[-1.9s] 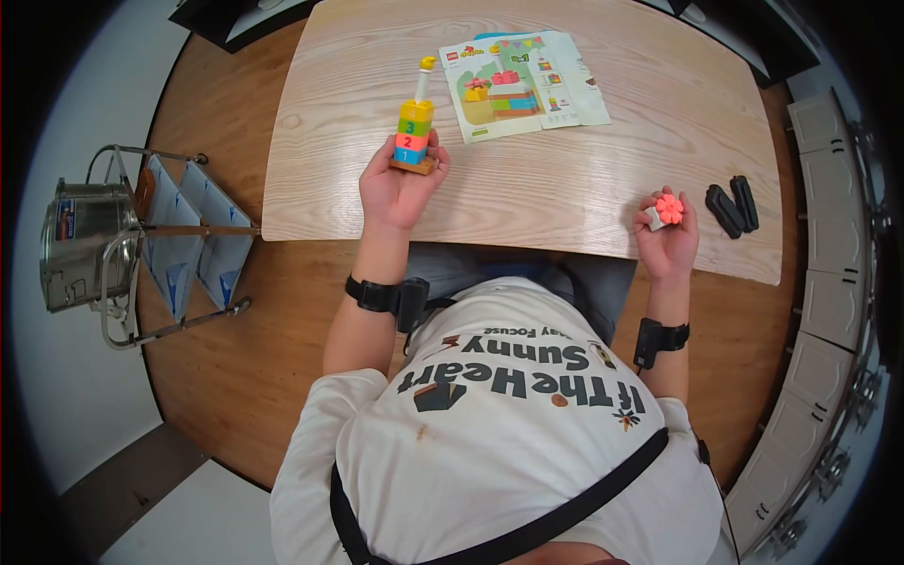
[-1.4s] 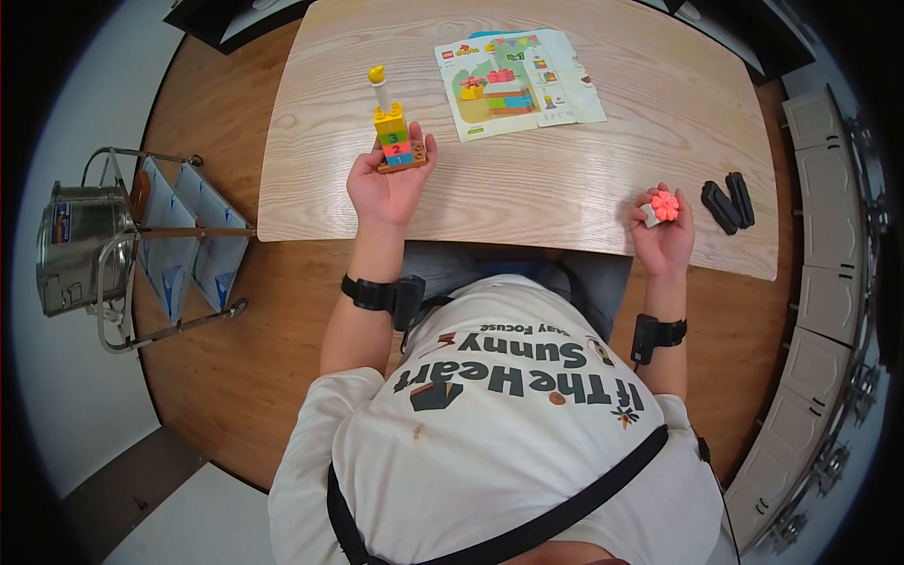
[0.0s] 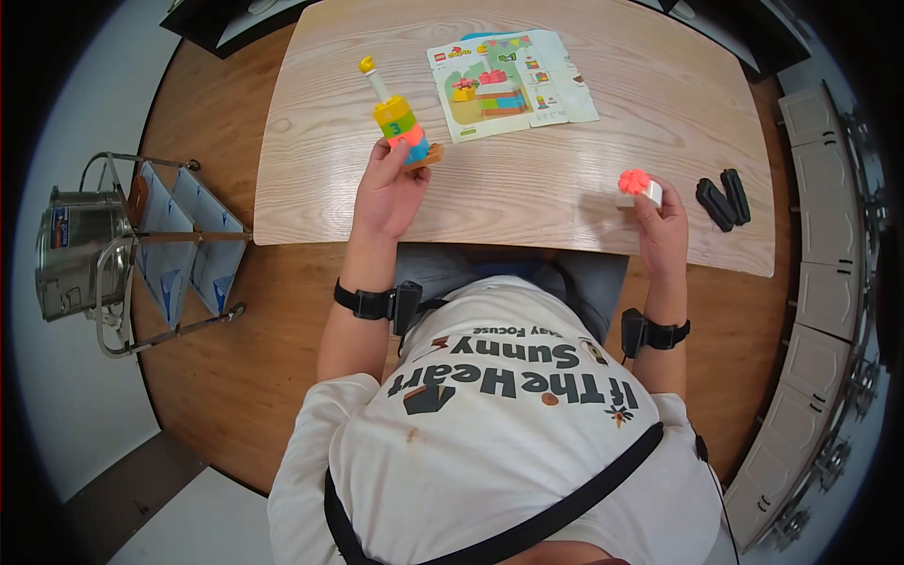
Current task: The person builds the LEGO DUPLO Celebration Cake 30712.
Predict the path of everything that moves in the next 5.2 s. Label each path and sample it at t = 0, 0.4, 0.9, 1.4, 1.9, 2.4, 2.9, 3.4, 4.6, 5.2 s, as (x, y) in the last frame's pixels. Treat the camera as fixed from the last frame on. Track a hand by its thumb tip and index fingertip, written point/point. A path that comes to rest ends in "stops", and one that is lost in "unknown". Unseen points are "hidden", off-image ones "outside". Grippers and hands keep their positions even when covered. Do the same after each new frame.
numbered DUPLO brick tower with candle: (398, 126) (461, 163) (517, 173) (508, 167) (566, 170) (538, 153) (481, 147) (487, 142) (487, 133) (493, 143)
white DUPLO brick with pink flower: (640, 186) (618, 193) (554, 183) (555, 177) (562, 178) (568, 179) (556, 174) (617, 138) (603, 135) (603, 135)
left hand: (397, 145)/(402, 133) (464, 189)/(449, 160) (501, 198)/(495, 171) (511, 195)/(504, 169) (555, 185)/(552, 158) (539, 182)/(530, 153) (485, 171)/(468, 142) stops
right hand: (638, 195)/(637, 180) (619, 211)/(629, 182) (573, 198)/(571, 174) (558, 194)/(562, 167) (561, 192)/(565, 164) (560, 194)/(566, 166) (559, 191)/(565, 164) (630, 158)/(631, 129) (624, 163)/(626, 141) (623, 162)/(625, 142)

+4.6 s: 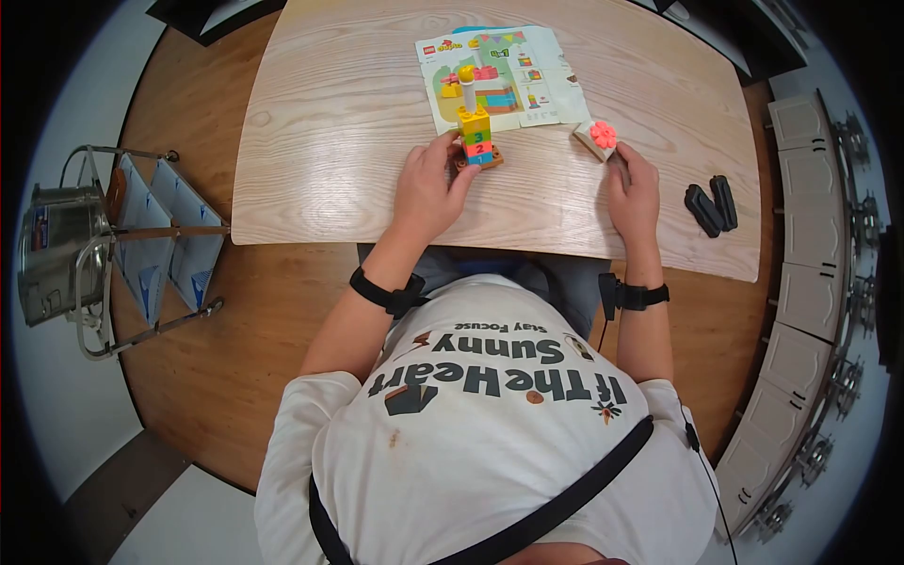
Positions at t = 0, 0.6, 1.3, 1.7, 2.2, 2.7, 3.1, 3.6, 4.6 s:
numbered DUPLO brick tower with candle: (476, 133) (482, 143) (475, 125) (475, 124) (487, 147) (488, 142) (487, 138) (489, 141) (496, 147)

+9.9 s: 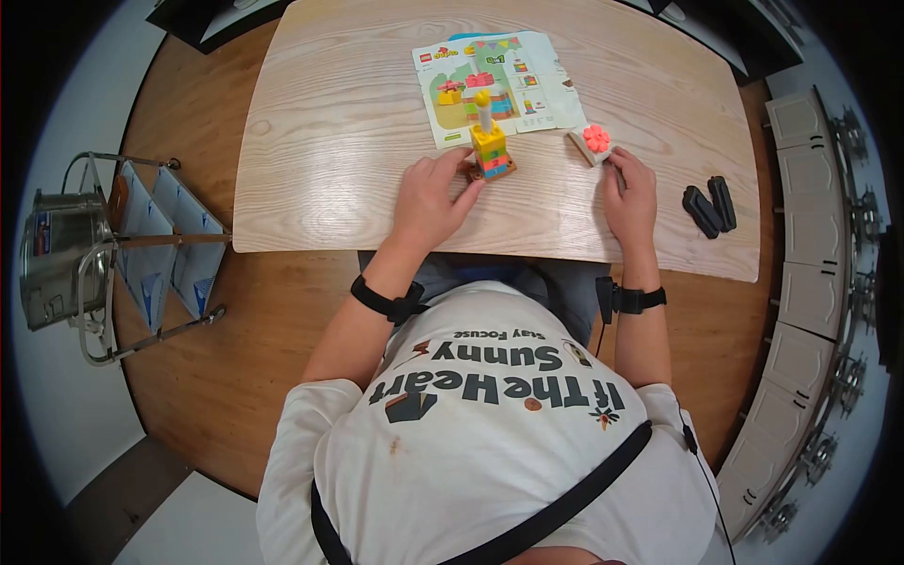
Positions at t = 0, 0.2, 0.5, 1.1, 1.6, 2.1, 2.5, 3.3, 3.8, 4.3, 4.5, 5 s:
numbered DUPLO brick tower with candle: (490, 147) (486, 140) (498, 161) (497, 176) (499, 177) (496, 158) (498, 179) (493, 154) (493, 155) (495, 166) (494, 170) (493, 179)

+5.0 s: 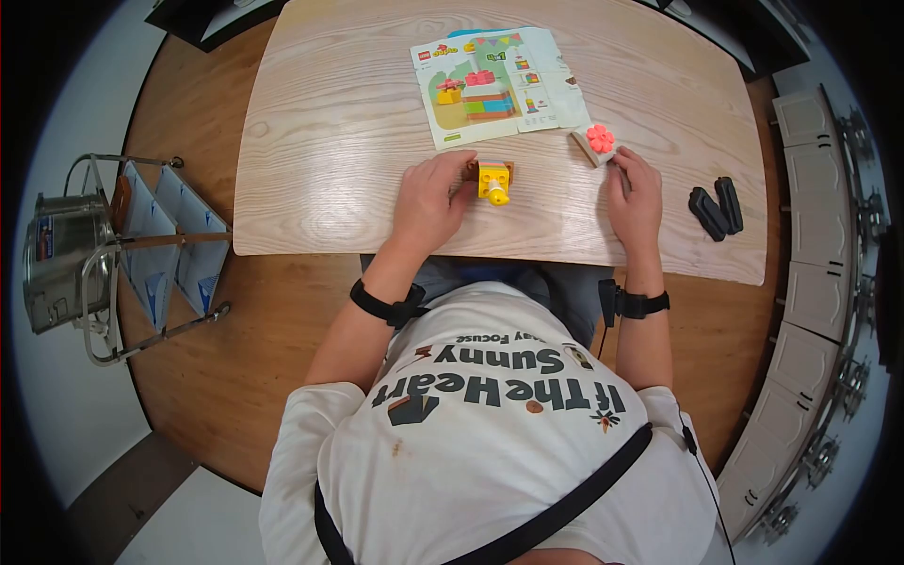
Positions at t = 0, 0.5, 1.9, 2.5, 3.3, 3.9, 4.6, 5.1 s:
numbered DUPLO brick tower with candle: (493, 181) (482, 138) (493, 184) (478, 128) (478, 133) (463, 134) (477, 143) (475, 142)
left hand: (467, 187)/(471, 156) (476, 186)/(465, 153) (466, 187)/(471, 155) (475, 183)/(471, 152) (475, 184)/(470, 167) (461, 185)/(464, 169) (452, 184)/(454, 175) (449, 178)/(454, 174)

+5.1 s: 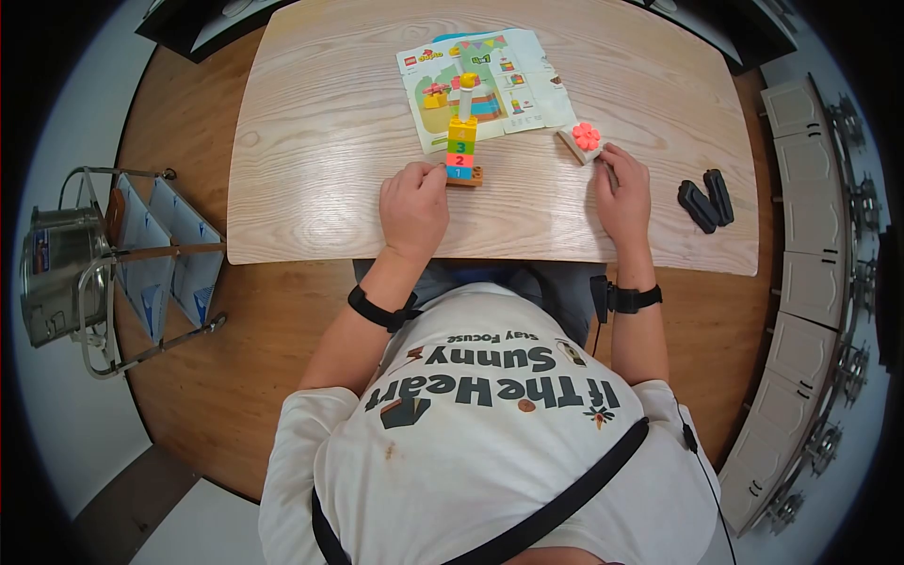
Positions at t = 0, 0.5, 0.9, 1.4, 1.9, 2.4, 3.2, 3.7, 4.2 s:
numbered DUPLO brick tower with candle: (462, 144) (479, 164) (466, 162) (465, 164) (466, 164) (465, 164) (466, 162) (463, 162) (457, 152)
left hand: (437, 181)/(442, 176) (457, 189)/(456, 178) (466, 190)/(454, 179) (468, 190)/(445, 160) (471, 188)/(450, 167) (469, 189)/(449, 166) (469, 188)/(450, 169) (465, 188)/(448, 160) (466, 188)/(440, 152)

